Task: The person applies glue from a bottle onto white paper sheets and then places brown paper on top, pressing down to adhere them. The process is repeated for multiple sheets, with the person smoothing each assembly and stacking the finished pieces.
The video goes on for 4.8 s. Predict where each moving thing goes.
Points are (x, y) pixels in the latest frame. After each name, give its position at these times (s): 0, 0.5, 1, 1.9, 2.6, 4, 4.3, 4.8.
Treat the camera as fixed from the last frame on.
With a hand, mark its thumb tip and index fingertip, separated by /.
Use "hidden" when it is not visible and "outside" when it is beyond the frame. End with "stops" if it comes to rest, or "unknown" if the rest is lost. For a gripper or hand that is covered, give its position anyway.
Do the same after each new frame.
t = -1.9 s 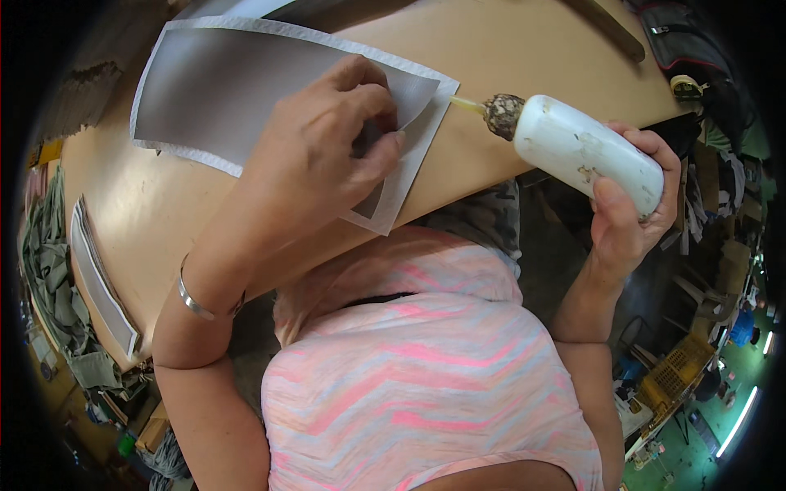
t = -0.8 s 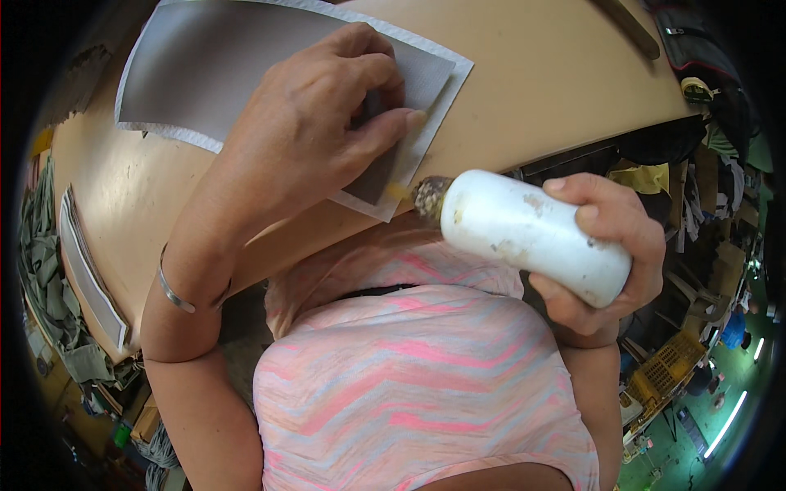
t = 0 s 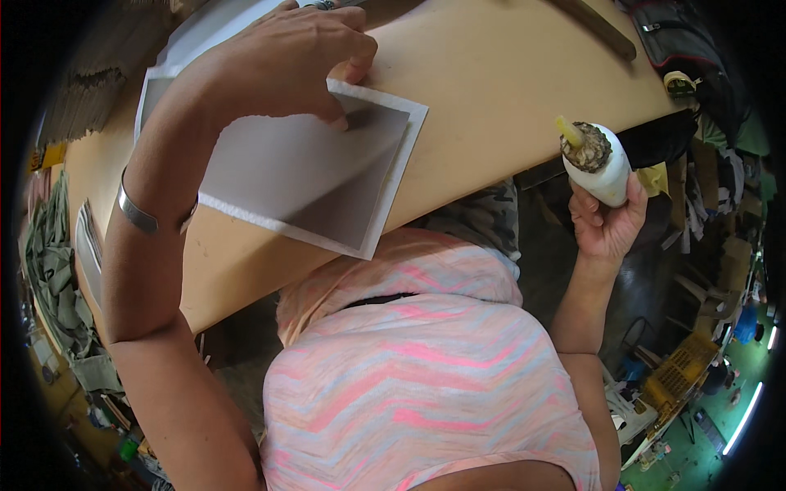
white glue bottle: (597, 162) (603, 158) (621, 146) (585, 66) (577, 39) stops
brown paper on white backing sheet: (280, 157) (317, 136) (341, 108) (353, 115) (366, 116) (363, 119) (358, 126) (362, 115)
left hand: (332, 107)/(344, 74) (384, 89)/(384, 51) (440, 113)/(447, 80) (238, 181)/(214, 164) (235, 191)/(206, 153) (227, 185)/(191, 152) (230, 184)/(193, 159) (237, 182)/(199, 154)
right hand: (636, 176)/(603, 149) (636, 172)/(602, 146) (652, 158)/(617, 129) (595, 102)/(620, 82) (511, 42)/(500, 20) (494, 57)/(485, 36) (497, 60)/(486, 36) (506, 57)/(494, 35)

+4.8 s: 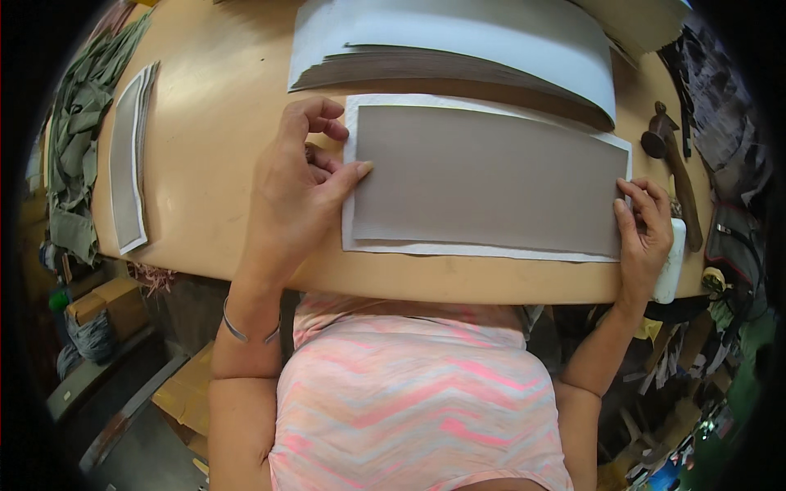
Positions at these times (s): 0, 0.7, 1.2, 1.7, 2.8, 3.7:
white glue bottle: (673, 260) (673, 260) (673, 260) (673, 260) (682, 284) (643, 329)
left hand: (356, 166)/(334, 113) (353, 174)/(371, 144) (442, 211)/(469, 142) (435, 225)/(444, 134) (580, 200)/(605, 163) (576, 217)/(579, 204)
right hand: (618, 204)/(621, 183) (598, 198)/(615, 168) (453, 216)/(491, 129) (638, 230)/(683, 204) (678, 299)/(690, 280) (631, 335)/(670, 334)

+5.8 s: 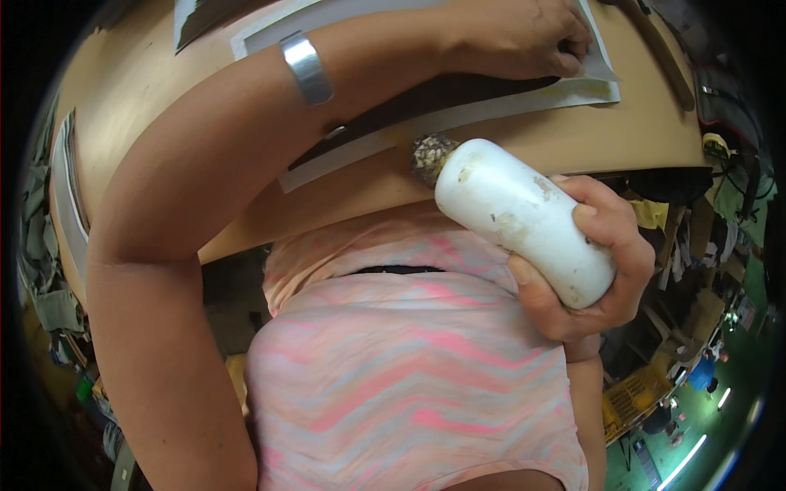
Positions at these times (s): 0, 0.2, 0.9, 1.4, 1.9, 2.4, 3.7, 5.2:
white glue bottle: (516, 217) (472, 228) (595, 187) (613, 183) (574, 199) (492, 214) (680, 108) (660, 70)
brown paper on white backing sheet: (430, 71) (430, 70) (433, 59) (430, 61) (411, 53) (443, 52) (468, 55) (427, 85)
left hand: (566, 59)/(561, 49) (571, 60)/(563, 52) (571, 50)/(560, 43) (347, 127)/(353, 101) (347, 98)/(343, 94) (328, 95)/(331, 87) (565, 164)/(592, 93) (391, 82)/(416, 39)
right hand: (521, 259)/(585, 210) (483, 267)/(543, 216) (643, 219)/(619, 161) (656, 219)/(640, 169) (574, 241)/(644, 195) (490, 255)/(558, 206) (691, 149)/(674, 109) (536, 34)/outside

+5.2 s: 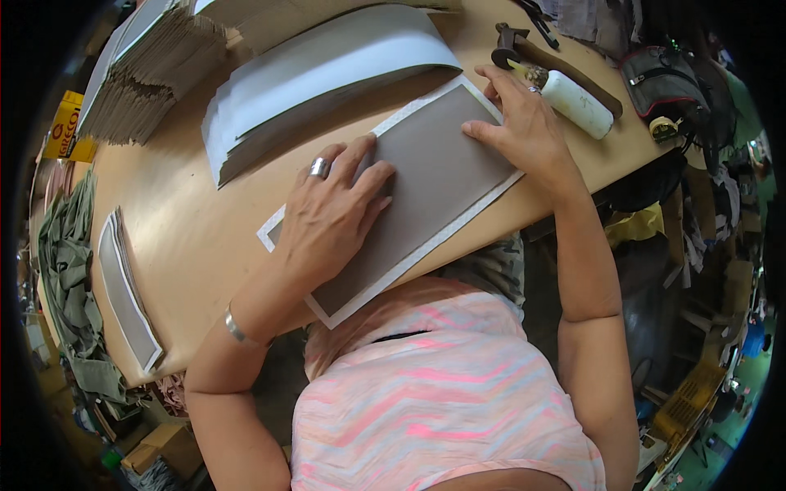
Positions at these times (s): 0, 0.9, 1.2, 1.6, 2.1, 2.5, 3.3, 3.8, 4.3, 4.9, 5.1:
white glue bottle: (572, 102) (562, 90) (575, 103) (598, 124) (522, 126) (522, 126) (485, 141) (492, 164) (496, 210) (502, 185) (497, 153)
brown paper on white backing sheet: (399, 196) (308, 161) (316, 193) (308, 205) (302, 216) stops
left hand: (374, 200)/(382, 166) (229, 211)/(222, 176) (263, 294)/(269, 268) (405, 196)/(396, 166) (394, 188)/(369, 176) (386, 185)/(370, 178) (371, 186)/(361, 182) stops
right hand: (469, 125)/(482, 68) (557, 85)/(553, 43) (583, 127)/(589, 89) (610, 155)/(602, 112) (560, 128)/(553, 88) (563, 133)/(553, 84) (521, 155)/(513, 98) (528, 175)/(520, 114) (532, 240)/(523, 168) (535, 196)/(528, 143) (530, 158)/(523, 116)

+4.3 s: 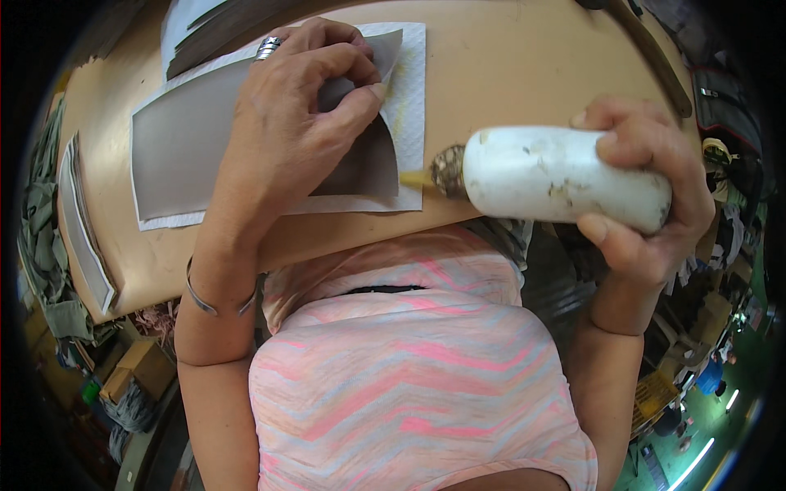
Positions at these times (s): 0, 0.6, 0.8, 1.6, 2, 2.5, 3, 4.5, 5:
white glue bottle: (553, 177) (559, 140) (554, 94) (631, 71) stops
brown paper on white backing sheet: (270, 129) (265, 134) (262, 137) (272, 143) (259, 152) (271, 143) (283, 133) (228, 164) (271, 155)
left hand: (365, 95)/(353, 88) (367, 89)/(354, 85) (362, 94)/(353, 84) (439, 102)/(423, 32) (247, 184)/(200, 115) (246, 185)/(196, 118) unknown
right hand: (586, 233)/(608, 134) (597, 171)/(604, 99) (596, 117)/(596, 63) (466, 96)/(464, 22) (383, 124)/(396, 30) (413, 81)/outside (407, 85)/outside (183, 231)/(160, 147) (270, 171)/(265, 75)

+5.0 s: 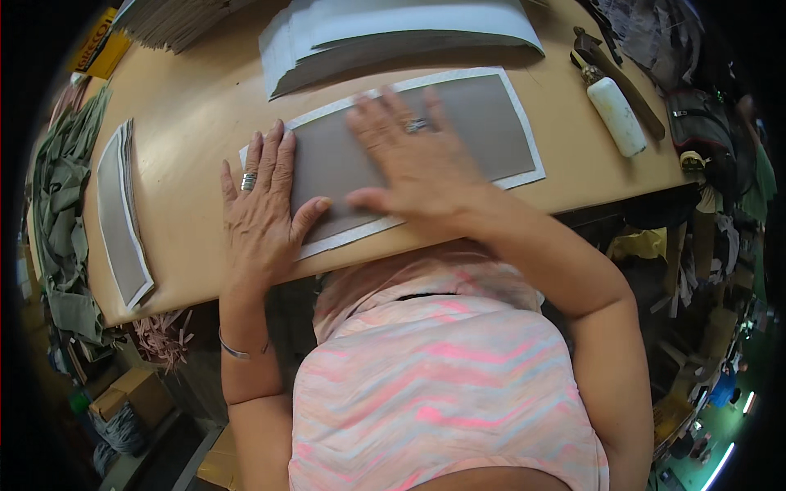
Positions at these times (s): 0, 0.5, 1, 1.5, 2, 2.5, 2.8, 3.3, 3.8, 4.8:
brown paper on white backing sheet: (395, 157) (402, 155) (375, 162) (117, 220) (121, 218) (118, 208) stops
left hand: (330, 199)/(287, 131) (341, 150)/(316, 105) (310, 157)/(302, 132) (96, 249)/(95, 240) (109, 224)/(99, 215) (441, 34)/(441, 9) (437, 40)/(437, 14) outside outside outside
right hand: (356, 184)/(360, 105) (448, 145)/(478, 75) (509, 113)/(515, 69) (505, 119)/(511, 72) (495, 138)/(501, 83) (480, 141)/(491, 95) (472, 153)/(482, 101) (473, 150)/(483, 101) (477, 145)/(485, 100) (488, 46)/(491, 11)

